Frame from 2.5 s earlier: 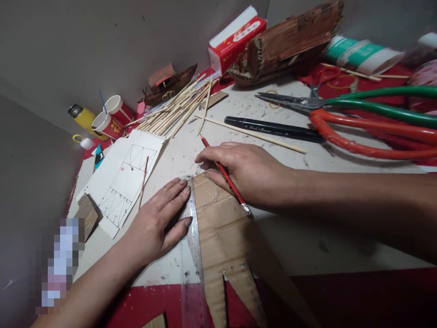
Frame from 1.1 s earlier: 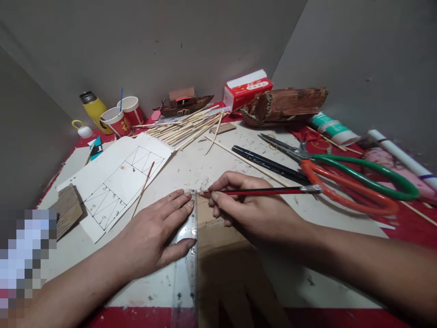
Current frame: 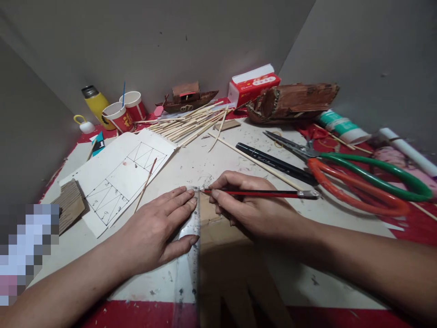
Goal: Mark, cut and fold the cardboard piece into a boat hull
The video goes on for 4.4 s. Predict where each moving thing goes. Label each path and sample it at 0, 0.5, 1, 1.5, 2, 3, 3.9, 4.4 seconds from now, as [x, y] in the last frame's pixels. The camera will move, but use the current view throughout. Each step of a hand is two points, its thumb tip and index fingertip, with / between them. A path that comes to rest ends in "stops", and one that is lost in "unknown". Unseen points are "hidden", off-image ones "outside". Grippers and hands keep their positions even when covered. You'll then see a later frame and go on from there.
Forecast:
clear plastic ruler: [189, 266] [189, 265] [189, 265] [189, 265] [189, 265] [189, 265] [195, 251] [194, 257]
red and black pencil: [261, 193] [263, 189] [262, 196] [259, 199] [268, 191] [263, 194] [292, 177] [301, 192]
left hand: [195, 239]/[201, 203] [195, 239]/[202, 203] [196, 239]/[200, 203] [195, 240]/[200, 203] [194, 239]/[198, 202] [195, 239]/[199, 202] [196, 244]/[197, 196] [183, 228]/[180, 185]
right hand: [214, 192]/[210, 199] [215, 198]/[214, 203] [215, 214]/[218, 217] [218, 219]/[219, 225] [217, 210]/[221, 213] [215, 211]/[218, 216] [219, 183]/[222, 188] [226, 168]/[213, 174]

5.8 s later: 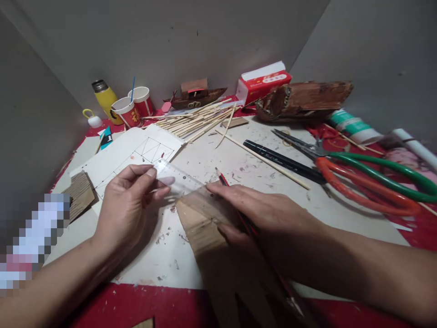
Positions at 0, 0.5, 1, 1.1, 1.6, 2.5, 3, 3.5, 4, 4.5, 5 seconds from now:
spiked brown cardboard piece: [225, 253] [222, 251] [219, 244] [220, 244] [226, 242] stops
clear plastic ruler: [203, 197] [208, 219] [212, 242] [213, 242] [214, 250] [208, 251] [208, 249] [208, 252] [208, 250] [208, 249] [207, 243]
red and black pencil: [254, 235] [281, 254] [252, 242] [252, 241] [285, 266] [243, 214] [243, 214] [246, 216] [246, 216] [246, 211] [278, 195]
right hand: [221, 221]/[202, 189] [275, 260]/[246, 256] [247, 273]/[223, 243] [246, 273]/[224, 244] [248, 234]/[222, 211] [254, 237]/[225, 215] [256, 237]/[225, 216] [256, 236]/[225, 214] [253, 238]/[223, 214] [260, 235]/[229, 212] [207, 185]/[192, 201]

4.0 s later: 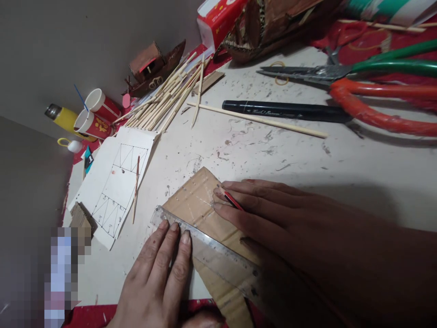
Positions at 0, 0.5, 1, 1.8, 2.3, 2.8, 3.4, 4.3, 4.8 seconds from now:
red and black pencil: [240, 207] [237, 202] [252, 190] [204, 179] [199, 182] [202, 172] [224, 178] [236, 168] [202, 181]
left hand: [208, 309]/[188, 238] [211, 306]/[187, 241] [221, 316]/[189, 242] [220, 316]/[188, 242] [217, 312]/[188, 242] [214, 309]/[189, 242] stops
right hand: [254, 231]/[212, 213] [261, 225]/[215, 212] [168, 198]/[165, 216] [168, 202]/[171, 211] [166, 203]/[167, 213] [177, 206]/[186, 214] [201, 215]/[211, 227] [192, 204]/[184, 203] [176, 205]/[168, 213]

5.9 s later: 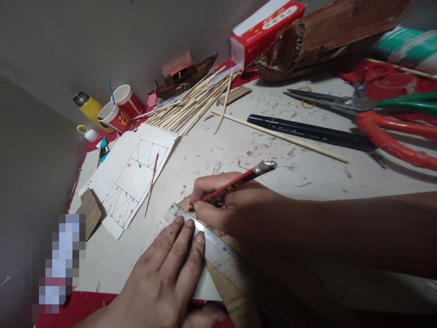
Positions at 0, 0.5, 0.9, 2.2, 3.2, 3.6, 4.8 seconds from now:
red and black pencil: [234, 185] [249, 187] [269, 193] [299, 215] [265, 205] stops
scissors with orange and green handles: [369, 111] [369, 111] [369, 111] [369, 111] [361, 112] [428, 50] hidden
left hand: [222, 314]/[202, 242] [220, 312]/[202, 240] [221, 314]/[202, 239] [173, 272]/[170, 251] [175, 206]/[162, 191] [187, 200]/[182, 185] unknown
right hand: [201, 210]/[198, 217] [209, 209]/[215, 224] [224, 220]/[225, 232] [282, 193]/[264, 175] [400, 134]/[393, 116] outside unknown

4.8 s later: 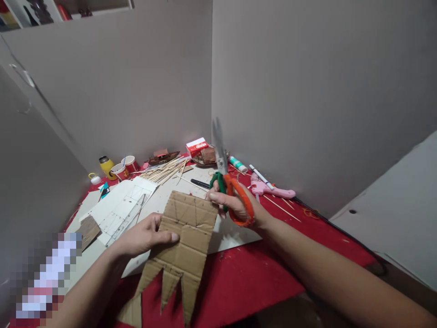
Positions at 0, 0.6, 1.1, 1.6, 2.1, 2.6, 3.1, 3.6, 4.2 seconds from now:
spiked brown cardboard piece: [180, 250] [181, 180] [172, 194] [96, 197] [105, 199] [115, 197] [120, 196] stops
scissors with orange and green handles: [225, 178] [226, 183] [225, 192] [199, 230] [198, 242] [194, 247] [195, 249] stops
left hand: [182, 239]/[189, 232] [187, 210]/[190, 209] [188, 218]/[189, 228] [135, 213]/[142, 209] [137, 220]/[143, 220] [145, 221]/[148, 222] [149, 220]/[152, 223] stops
right hand: [206, 197]/[213, 195] [203, 206]/[213, 199] [204, 211]/[212, 209] [203, 252]/[201, 254] [204, 269]/[207, 267] [195, 271]/[205, 269] [196, 272]/[204, 270] [197, 270]/[203, 270] [195, 265]/[209, 269]

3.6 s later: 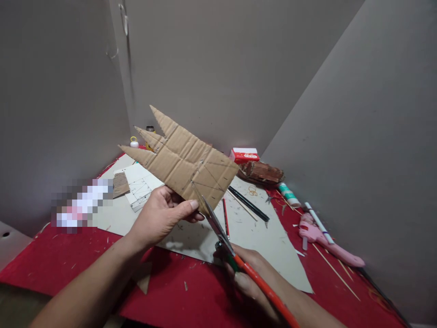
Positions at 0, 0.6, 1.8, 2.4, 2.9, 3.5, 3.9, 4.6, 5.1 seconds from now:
spiked brown cardboard piece: [186, 164] [188, 165] [189, 165] [192, 167] [192, 165] [191, 166] [194, 170] [198, 171] [203, 171]
left hand: [206, 203]/[202, 208] [205, 202]/[201, 205] [212, 207]/[205, 204] [212, 209]/[206, 206] [211, 209]/[202, 205] [203, 196]/[195, 203] [205, 199]/[196, 207] [207, 202]/[200, 212] [208, 202]/[201, 211]
right hand: [233, 275]/[227, 275] [229, 268]/[233, 277] [229, 273]/[227, 277] [227, 271]/[229, 278] [225, 265]/[232, 281] [227, 267]/[230, 282] [227, 266]/[233, 285] [227, 265]/[231, 282] [228, 269]/[238, 287]

